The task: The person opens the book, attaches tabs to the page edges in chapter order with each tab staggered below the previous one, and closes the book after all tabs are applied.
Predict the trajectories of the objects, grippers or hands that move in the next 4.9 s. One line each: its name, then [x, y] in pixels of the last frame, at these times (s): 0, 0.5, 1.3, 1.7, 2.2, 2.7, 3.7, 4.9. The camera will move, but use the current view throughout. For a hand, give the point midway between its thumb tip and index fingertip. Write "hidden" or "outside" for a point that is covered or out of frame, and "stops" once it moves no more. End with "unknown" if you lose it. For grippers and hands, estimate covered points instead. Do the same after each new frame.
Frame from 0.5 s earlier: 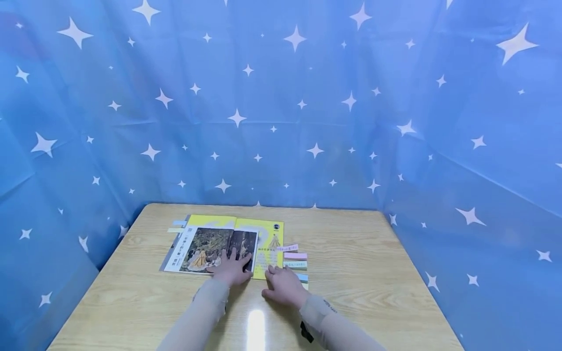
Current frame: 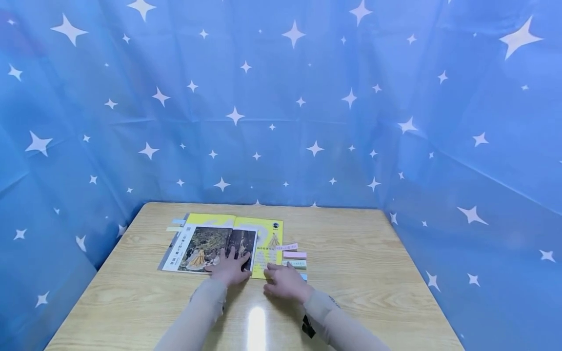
pink sticky tab pad: [295, 254] [292, 255] [288, 255] [287, 255] [287, 254] [286, 254] [287, 254] [290, 268]
right hand: [272, 279] [296, 264] [296, 260] [299, 263] [296, 269] [297, 258] [297, 255] [298, 271]

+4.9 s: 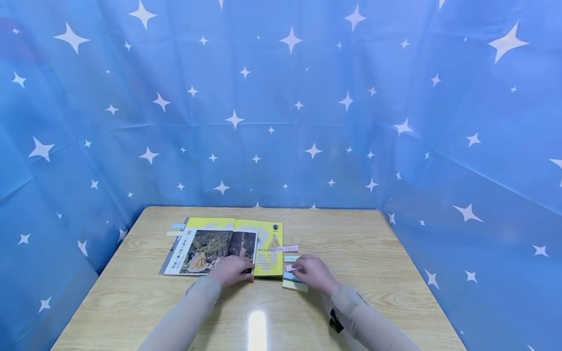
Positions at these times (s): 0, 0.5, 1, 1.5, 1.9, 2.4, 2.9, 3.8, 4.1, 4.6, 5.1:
left hand: [262, 273] [259, 264] [255, 265] [251, 259] [246, 254] [246, 253] [244, 246] [215, 236] [206, 235] [192, 239] [189, 252]
right hand: [299, 272] [289, 276] [289, 267] [284, 260] [263, 273] [270, 256] [276, 247] [262, 263] [245, 275] [243, 279] [243, 280]

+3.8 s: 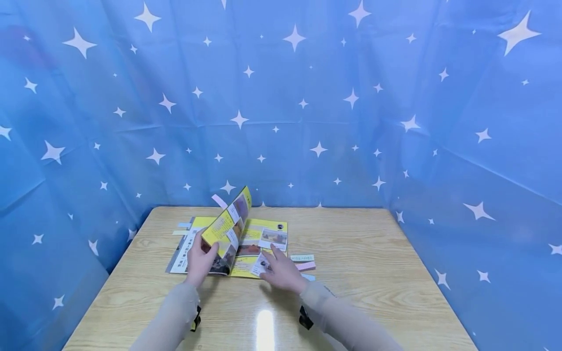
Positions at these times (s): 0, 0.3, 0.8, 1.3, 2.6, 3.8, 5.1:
left hand: [221, 235] [212, 235] [199, 239] [195, 252] [221, 249] [250, 259] [249, 264]
right hand: [268, 263] [251, 274] [249, 279] [249, 279] unknown

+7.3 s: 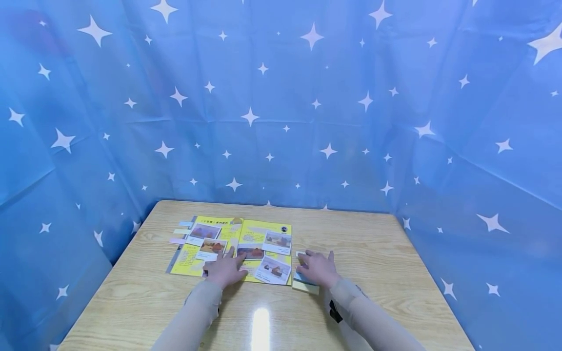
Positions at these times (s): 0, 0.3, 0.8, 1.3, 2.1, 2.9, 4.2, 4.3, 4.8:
green tab with handwriting: [303, 254] [304, 253] [303, 254] [304, 254] [294, 239] [274, 239] stops
green sticky tab pad: [303, 255] [304, 254] [303, 255] [304, 255] [294, 240] [274, 240] stops
right hand: [305, 262] [308, 258] [313, 256] [315, 256] [305, 242] [285, 241] stops

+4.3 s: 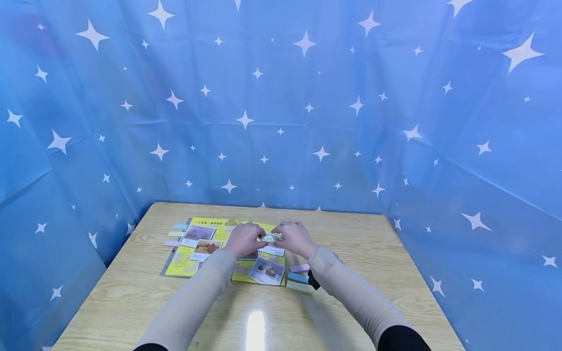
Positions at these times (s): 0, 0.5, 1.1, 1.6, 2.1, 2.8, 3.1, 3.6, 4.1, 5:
green tab with handwriting: [271, 237] [269, 236] [270, 235] [270, 235] [270, 236] [270, 237] [274, 236] [285, 236] [297, 239] [304, 242]
green sticky tab pad: [270, 239] [268, 237] [269, 237] [268, 237] [268, 238] [268, 239] [268, 240] [279, 245] [294, 255] [298, 260]
left hand: [274, 242] [272, 239] [272, 240] [272, 239] [272, 240] [271, 242] [270, 243] [282, 248] [296, 258] [299, 264]
right hand: [279, 239] [278, 238] [278, 237] [279, 237] [278, 238] [280, 239] [284, 237] [294, 238] [305, 241] [312, 243]

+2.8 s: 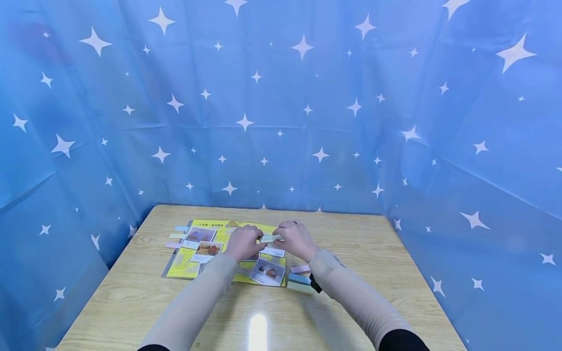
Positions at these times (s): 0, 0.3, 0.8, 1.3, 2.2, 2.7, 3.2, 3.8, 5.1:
green tab with handwriting: [270, 238] [274, 237] [285, 237] [296, 240] [304, 242] [304, 242] [303, 244] [304, 243] [297, 257]
green sticky tab pad: [268, 240] [268, 241] [279, 246] [294, 255] [299, 260] [302, 262] [303, 261] [310, 264] hidden
blue sticky tab pad: [300, 278] [300, 278] [300, 278] [300, 278] [300, 278] [300, 278] [302, 279] [311, 278] [320, 282]
yellow sticky tab pad: [300, 287] [300, 287] [300, 287] [300, 287] [300, 287] [300, 287] [301, 287] [310, 286] [321, 288]
left hand: [271, 242] [270, 244] [282, 249] [296, 259] [299, 264] [301, 264] [302, 276] [309, 280] [286, 260]
right hand: [280, 240] [284, 238] [294, 238] [304, 241] [312, 244] [312, 244] [311, 246] [312, 246] [305, 259]

